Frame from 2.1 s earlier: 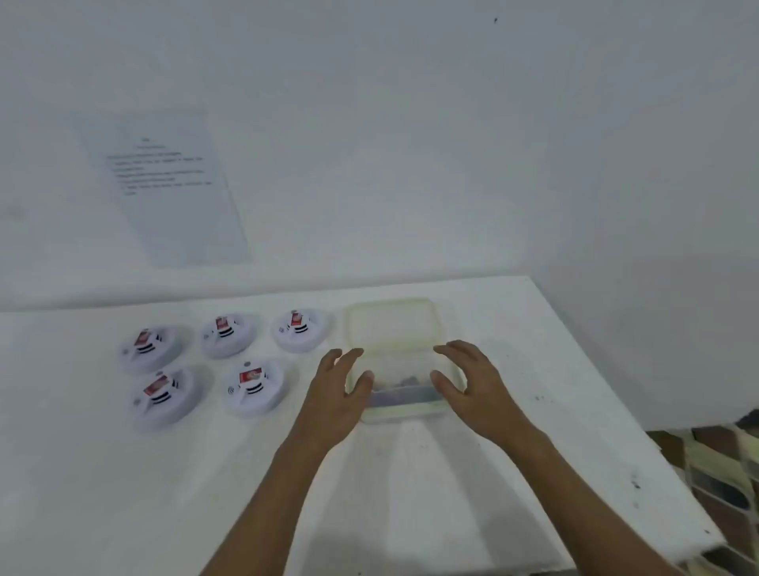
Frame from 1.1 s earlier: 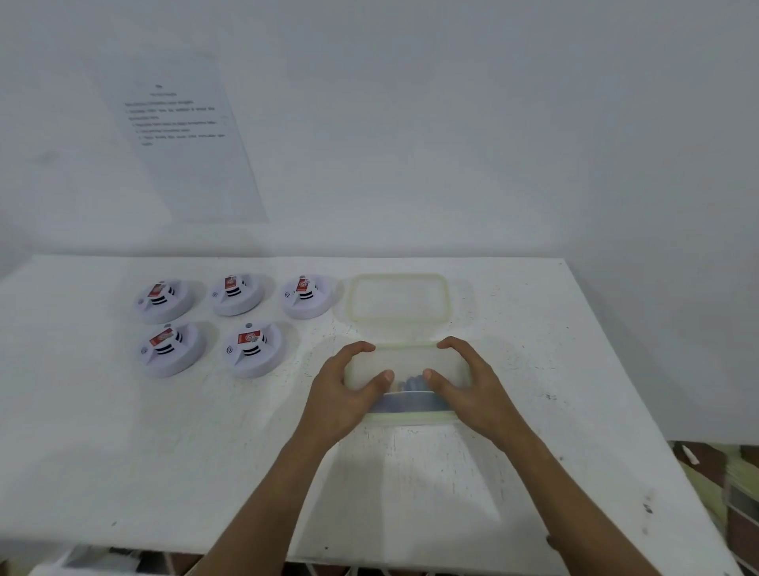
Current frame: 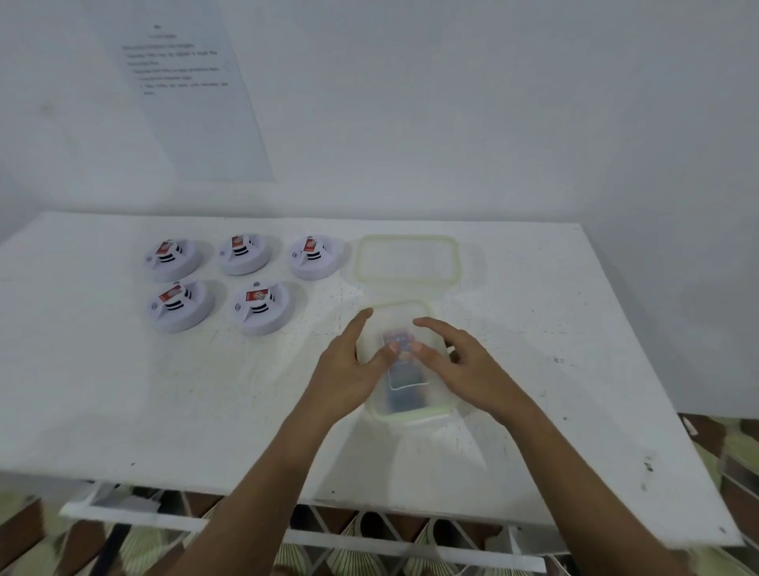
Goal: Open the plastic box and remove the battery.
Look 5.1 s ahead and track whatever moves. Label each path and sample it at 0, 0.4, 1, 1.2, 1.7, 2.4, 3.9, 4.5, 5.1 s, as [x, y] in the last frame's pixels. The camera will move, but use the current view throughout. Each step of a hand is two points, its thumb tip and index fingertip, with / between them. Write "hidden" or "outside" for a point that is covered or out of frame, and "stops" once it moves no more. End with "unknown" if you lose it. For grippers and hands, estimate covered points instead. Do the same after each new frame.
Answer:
clear lid with green rim: [406, 360] [405, 360] [402, 359] [403, 354] [406, 326] [411, 435] [410, 427] stops
clear plastic box of batteries: [407, 375] [406, 374] [402, 372] [404, 369] [409, 332] stops
clear lid with green rim: [407, 260] [407, 260] [407, 260] [407, 260] [407, 260] [407, 260] [409, 257] [408, 252] [413, 235]
clear plastic box: [407, 271] [407, 271] [407, 271] [407, 271] [407, 271] [407, 271] [408, 269] [408, 261] [413, 246]
left hand: [397, 339]/[373, 305] [404, 341]/[377, 305] [389, 325]/[380, 292] [385, 325]/[369, 291] [387, 313]/[354, 293] [390, 461]/[351, 401] [381, 245]/[361, 230] [396, 236]/[379, 226] [393, 234]/[372, 212]
right hand: [412, 344]/[410, 317] [408, 344]/[411, 323] [403, 344]/[394, 319] [406, 334]/[407, 300] [442, 324]/[455, 293] [457, 456]/[467, 396] [435, 256]/[451, 233] [424, 239]/[437, 223] [422, 242]/[438, 226]

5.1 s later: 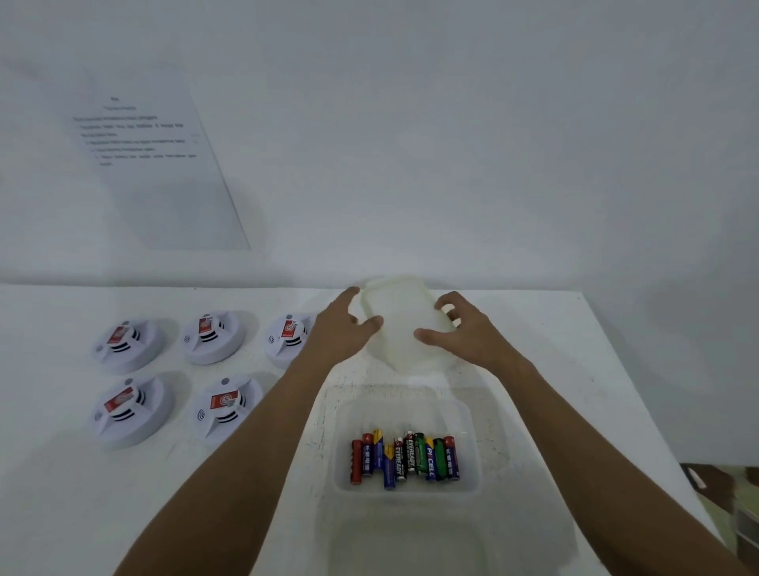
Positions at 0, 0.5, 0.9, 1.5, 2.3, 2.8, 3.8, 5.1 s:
clear lid with green rim: [406, 318] [404, 325] [407, 324] [417, 334] [409, 332] outside outside outside
clear plastic box: [406, 334] [405, 338] [407, 337] [417, 347] [402, 357] stops
left hand: [383, 318]/[359, 289] [396, 306]/[374, 281] [400, 303]/[378, 277] [399, 311]/[359, 289] [389, 324]/[355, 290] outside/[348, 516] [374, 412]/[352, 368] [358, 405]/[357, 376]
right hand: [416, 330]/[433, 308] [408, 306]/[410, 287] [407, 304]/[412, 287] [436, 317]/[462, 291] [441, 323]/[469, 293] outside/[501, 502] [447, 434]/[468, 375] [443, 411]/[447, 382]

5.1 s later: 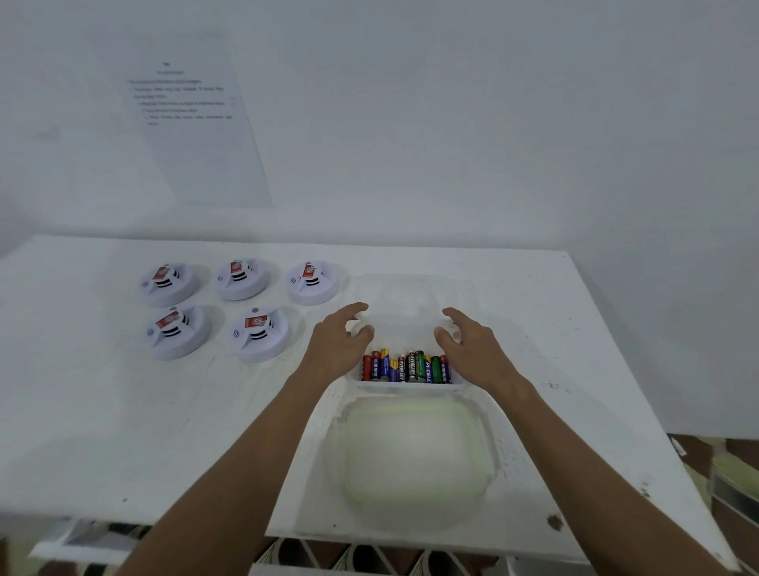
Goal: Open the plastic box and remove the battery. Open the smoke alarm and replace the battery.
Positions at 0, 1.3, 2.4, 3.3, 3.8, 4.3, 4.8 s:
white round smoke alarm: [260, 333] [258, 329] [251, 316] [253, 324] [296, 313] [343, 317] [383, 312]
white mounting plate: hidden hidden [244, 314] [246, 321] [252, 297] [265, 361] [280, 361]
red AA battery: hidden hidden hidden hidden [265, 319] [314, 311] [352, 306]
red AA battery: hidden hidden hidden hidden [275, 318] [326, 314] [362, 307]
left hand: [369, 324]/[368, 304] [231, 353]/[237, 318] [223, 338]/[239, 287] [220, 348]/[237, 299] [233, 331]/[231, 292] [261, 382]/[257, 347] [349, 322]/[359, 299]
right hand: [440, 329]/[444, 310] [257, 363]/[265, 331] [243, 359]/[244, 281] [238, 364]/[243, 293] [284, 353]/[283, 281] [334, 360]/[333, 290] [374, 352]/[368, 280]

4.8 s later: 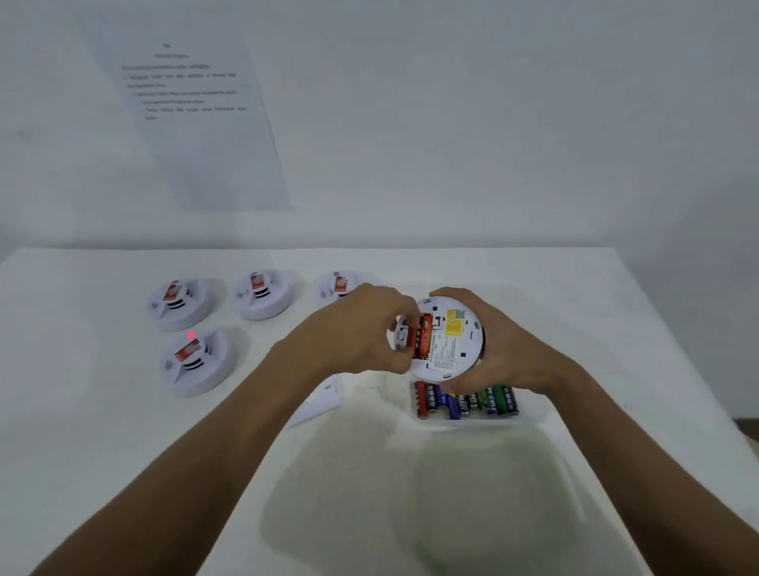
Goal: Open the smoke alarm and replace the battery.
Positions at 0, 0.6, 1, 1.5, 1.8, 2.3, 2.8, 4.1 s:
white round smoke alarm: [445, 338] [494, 328] [497, 318] [516, 308] [512, 310] [507, 311] [500, 315] [522, 315]
red AA battery: [413, 336] [466, 323] [467, 305] [425, 318] [416, 325] stops
red AA battery: [425, 336] [474, 324] [478, 313] [500, 303] [498, 306] [490, 307] [482, 311] [423, 321]
left hand: [412, 356]/[417, 325] [458, 329]/[476, 306] [465, 311]/[460, 306] [427, 302]/[426, 305] [415, 308]/[425, 311] [481, 305]/[495, 282] [485, 327]/[489, 289] [447, 310]/[435, 303]
right hand: [445, 391]/[427, 303] [492, 378]/[477, 297] [491, 365]/[486, 285] [510, 354]/[509, 280] [507, 356]/[506, 282] [503, 359]/[495, 282] [495, 362]/[486, 283] [516, 359]/[515, 286]

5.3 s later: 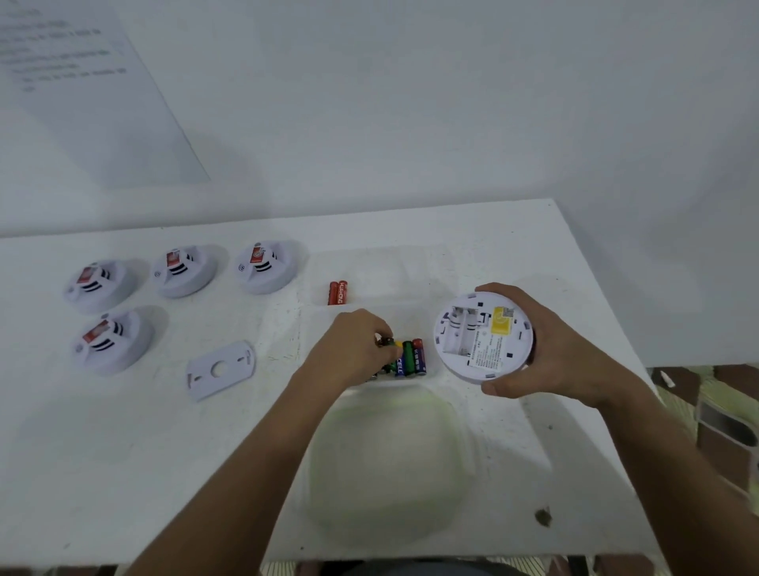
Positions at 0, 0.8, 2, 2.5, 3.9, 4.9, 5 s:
white round smoke alarm: [483, 337] [454, 323] [490, 331] [479, 327] [284, 311] [204, 341] [181, 343]
white mounting plate: [221, 369] [221, 369] [221, 369] [221, 369] [221, 369] [128, 331] [137, 339]
green AA battery: [387, 347] [421, 314] [462, 324] [453, 319] [238, 312] [148, 358] [135, 339]
green AA battery: [409, 357] [409, 357] [408, 347] [403, 333] [269, 308] [186, 354] [173, 337]
left hand: [400, 345]/[392, 335] [420, 333]/[414, 329] [415, 360]/[409, 329] [405, 317]/[401, 311] [226, 352]/[215, 283] [126, 369]/[135, 320] [135, 379]/[145, 324]
right hand: [486, 396]/[469, 300] [452, 377]/[435, 285] [494, 386]/[476, 297] [482, 381]/[466, 290] [288, 365]/[273, 276] [199, 397]/[192, 303] [181, 398]/[172, 306]

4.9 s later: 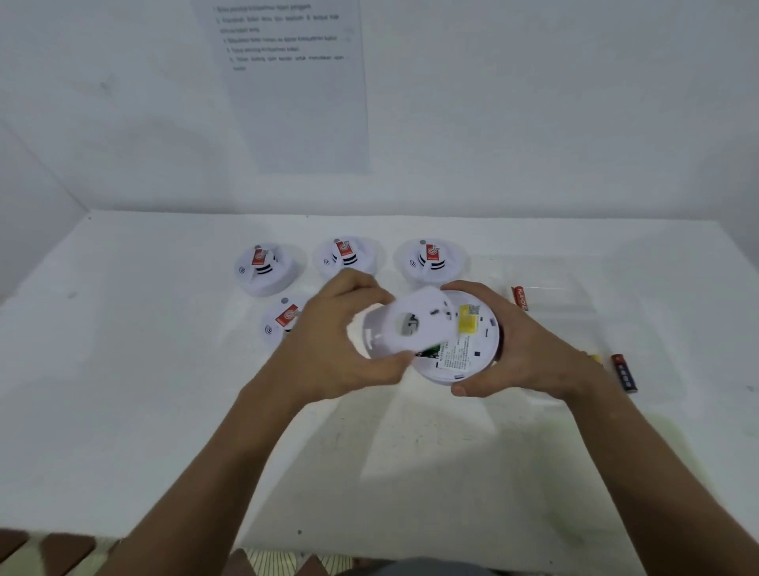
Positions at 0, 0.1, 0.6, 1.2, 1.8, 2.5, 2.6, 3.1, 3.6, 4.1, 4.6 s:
white round smoke alarm: [457, 338] [434, 339] [396, 338] [393, 334] [390, 317] [371, 330] [372, 331] [373, 328] [373, 321] [377, 324] [381, 324]
white mounting plate: [410, 323] [419, 332] [389, 334] [388, 328] hidden hidden hidden hidden hidden hidden hidden
green AA battery: [423, 352] [413, 332] hidden hidden hidden hidden hidden hidden hidden hidden hidden
green AA battery: [434, 350] [423, 332] hidden hidden hidden hidden hidden hidden hidden hidden hidden
left hand: [409, 361]/[397, 311] [415, 372]/[412, 317] [382, 369]/[388, 299] [362, 361]/[374, 294] [375, 377]/[367, 286] [359, 375]/[355, 293] [359, 374]/[356, 293] [361, 371]/[359, 292] [360, 363]/[350, 274] [365, 364]/[362, 290] [371, 366]/[365, 292]
right hand: [457, 396]/[437, 299] [438, 395]/[420, 300] [396, 390]/[380, 298] [400, 387]/[375, 299] [393, 371]/[381, 281] [378, 381]/[368, 289] [378, 380]/[369, 288] [379, 377]/[371, 287] [380, 369]/[374, 281] [381, 374]/[377, 285] [382, 372]/[381, 284]

